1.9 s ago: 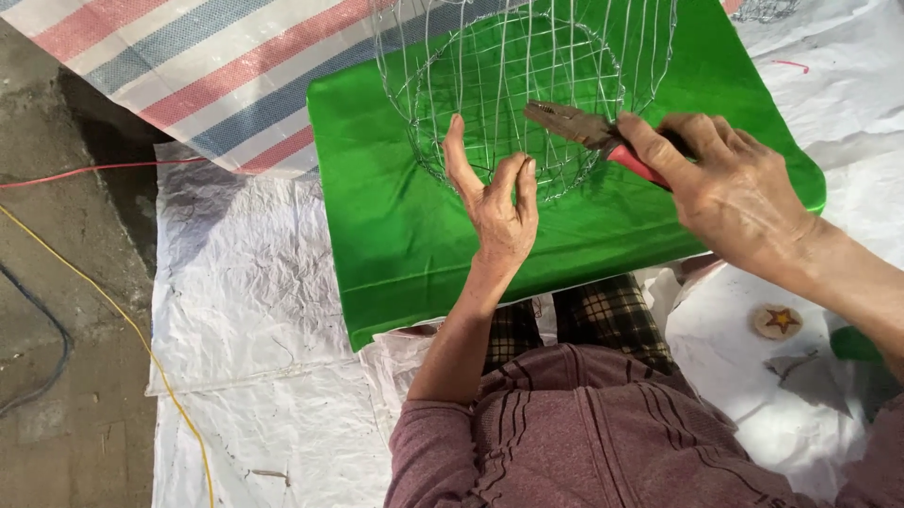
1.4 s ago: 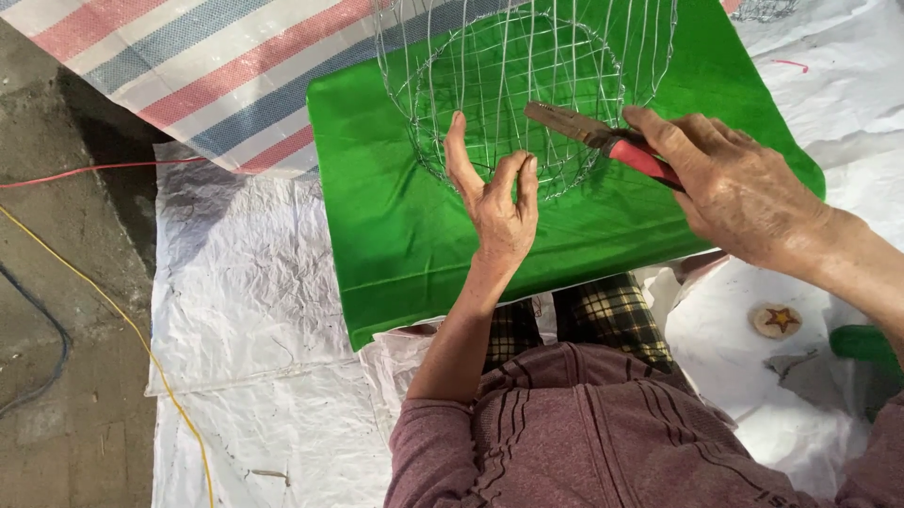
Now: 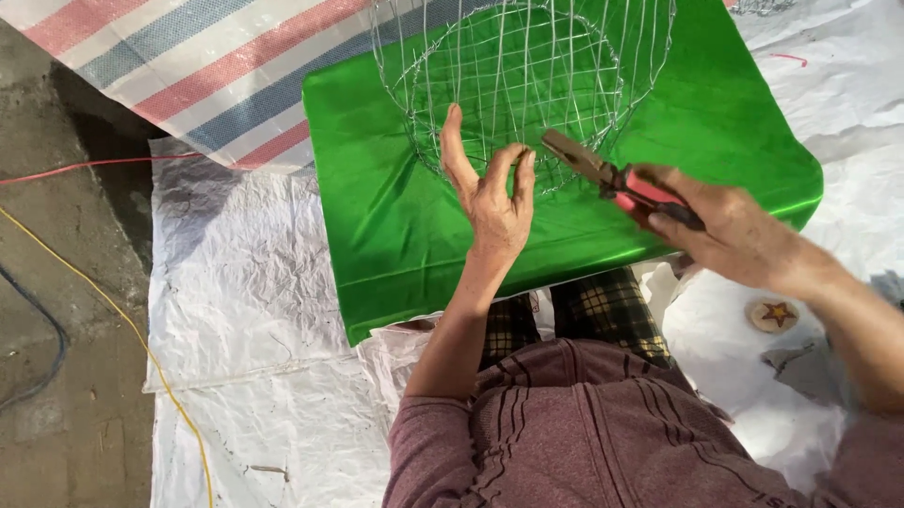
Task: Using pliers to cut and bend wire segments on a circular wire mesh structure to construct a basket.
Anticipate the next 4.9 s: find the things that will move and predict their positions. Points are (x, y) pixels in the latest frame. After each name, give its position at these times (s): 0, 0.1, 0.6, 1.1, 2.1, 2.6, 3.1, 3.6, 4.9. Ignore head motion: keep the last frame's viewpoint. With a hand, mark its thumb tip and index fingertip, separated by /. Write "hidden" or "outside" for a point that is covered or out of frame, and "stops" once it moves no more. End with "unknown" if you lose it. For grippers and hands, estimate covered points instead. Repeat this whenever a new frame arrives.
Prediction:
red and black pliers: (619, 183) (624, 198) (548, 238) (508, 244) (551, 221) (579, 229) (679, 210) (662, 162) (653, 136)
left hand: (533, 152)/(525, 150) (533, 163)/(513, 147) (571, 264)/(566, 221) (526, 266)/(539, 246) (549, 233)/(576, 251) (595, 247)/(604, 218) (626, 227)/(625, 188) (553, 208)/(550, 188) (573, 164)/(566, 139)
right hand: (661, 220)/(635, 180) (653, 237)/(633, 220) (563, 283)/(557, 274) (641, 187)/(626, 164) (644, 105)/(645, 75) (621, 272)/(597, 248) (688, 254)/(655, 230) (675, 212)/(673, 186) (697, 171)/(679, 100)

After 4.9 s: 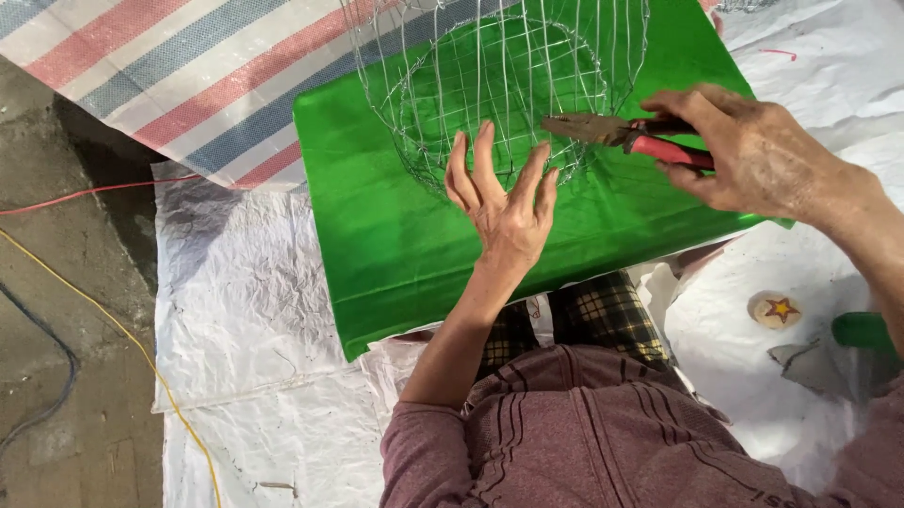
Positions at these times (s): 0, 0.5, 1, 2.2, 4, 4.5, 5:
red and black pliers: (636, 135) (636, 131) (630, 132) (590, 227) (351, 140) (341, 127) (256, 50)
left hand: (558, 167)/(550, 143) (551, 156)/(546, 154) (547, 159)/(544, 154) (589, 274)/(585, 243) (383, 148)/(387, 132) (382, 133)/(382, 112) (277, 69)/(300, 48)
right hand: (682, 168)/(659, 99) (668, 144)/(663, 107) (639, 141)/(653, 105) (583, 263)/(566, 232) unknown

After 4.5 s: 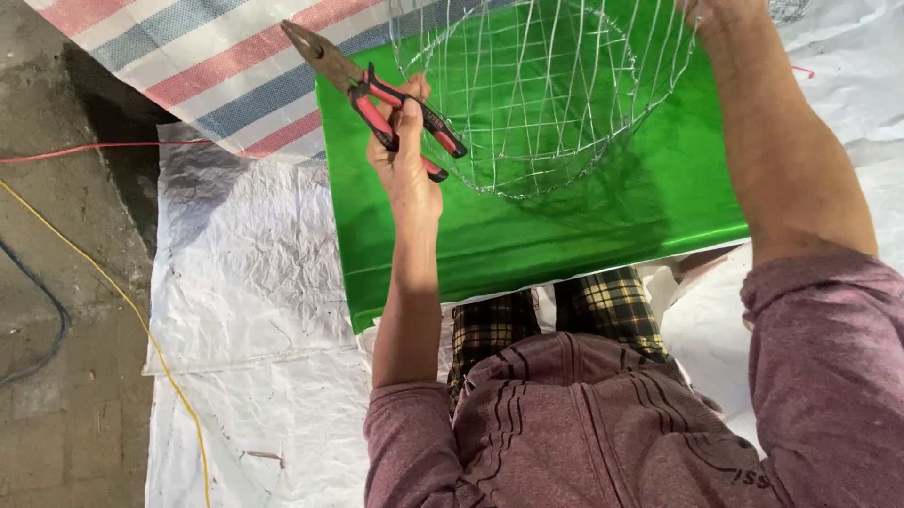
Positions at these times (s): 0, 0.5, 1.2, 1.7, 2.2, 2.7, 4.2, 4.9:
red and black pliers: (370, 96) (295, 7) outside outside (272, 37) (511, 245) (661, 137) (657, 132)
round wire mesh basket: (537, 68) (543, 49) (543, 86) (534, 91) (538, 92) stops
left hand: (411, 105)/(412, 85) (314, 29)/(338, 9) (346, 3)/outside (353, 16)/outside (307, 68)/(325, 48) (525, 266)/(550, 254) (541, 153)/(535, 160) (545, 158)/(537, 162)

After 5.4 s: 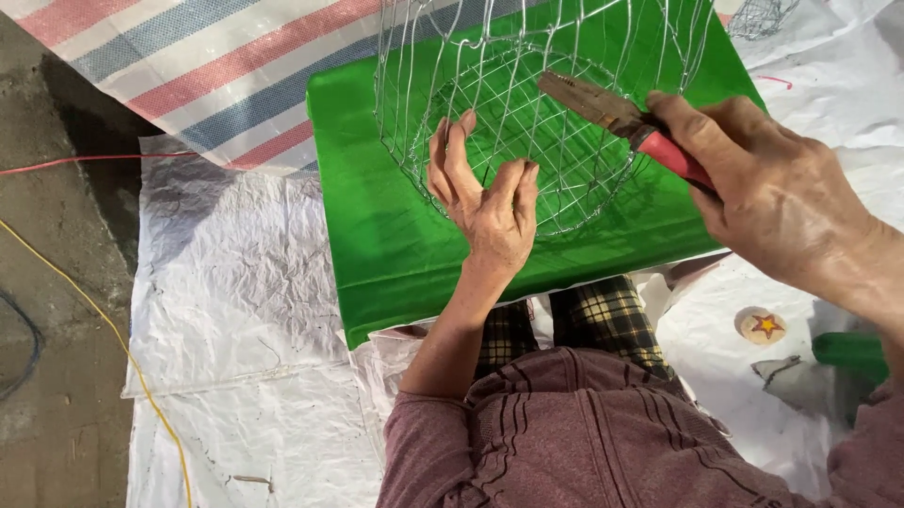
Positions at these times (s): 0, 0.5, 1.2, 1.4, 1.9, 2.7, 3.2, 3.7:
red and black pliers: (646, 133) (650, 134) (642, 141) (645, 136) (642, 142) (641, 165) (647, 162) (651, 160)
left hand: (537, 159)/(530, 170) (538, 159)/(527, 171) (543, 159)/(530, 170) (542, 159)/(529, 172) (535, 152)/(526, 167) (562, 169)/(551, 159) (564, 172)/(555, 166) (561, 171)/(553, 170)
right hand: (679, 163)/(661, 94) (686, 167)/(665, 96) (692, 183)/(660, 106) (664, 163)/(670, 100) (698, 178)/(660, 101) (682, 207)/(654, 143) (678, 191)/(674, 125) (672, 178)/(674, 119)

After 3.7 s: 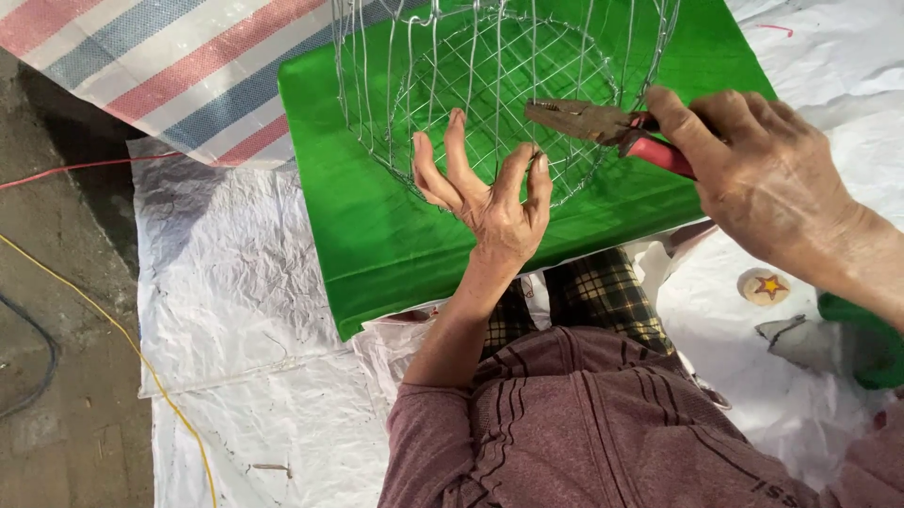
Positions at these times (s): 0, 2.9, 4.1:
red and black pliers: (636, 133) (648, 8) (581, 209)
round wire mesh basket: (503, 80) (486, 53) (489, 62)
left hand: (542, 152)/(534, 150) outside (511, 164)/(490, 132)
right hand: (659, 151)/(657, 88) outside (601, 238)/(544, 220)

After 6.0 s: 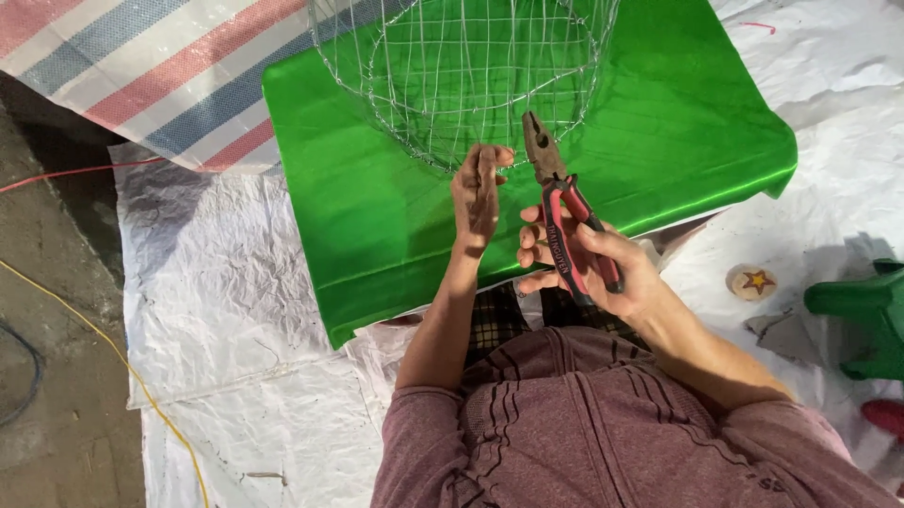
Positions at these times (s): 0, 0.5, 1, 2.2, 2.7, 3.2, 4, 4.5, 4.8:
red and black pliers: (562, 198) (557, 192) (566, 186) (577, 176) (579, 197) (579, 188) (572, 173) (570, 172) (567, 162)
right hand: (578, 232)/(523, 213) (573, 229)/(517, 209) (583, 220)/(544, 206) (587, 217)/(565, 197) (603, 231)/(561, 209) (601, 230)/(564, 203) (579, 215)/(553, 184) (578, 220)/(551, 186) (583, 213)/(552, 180)

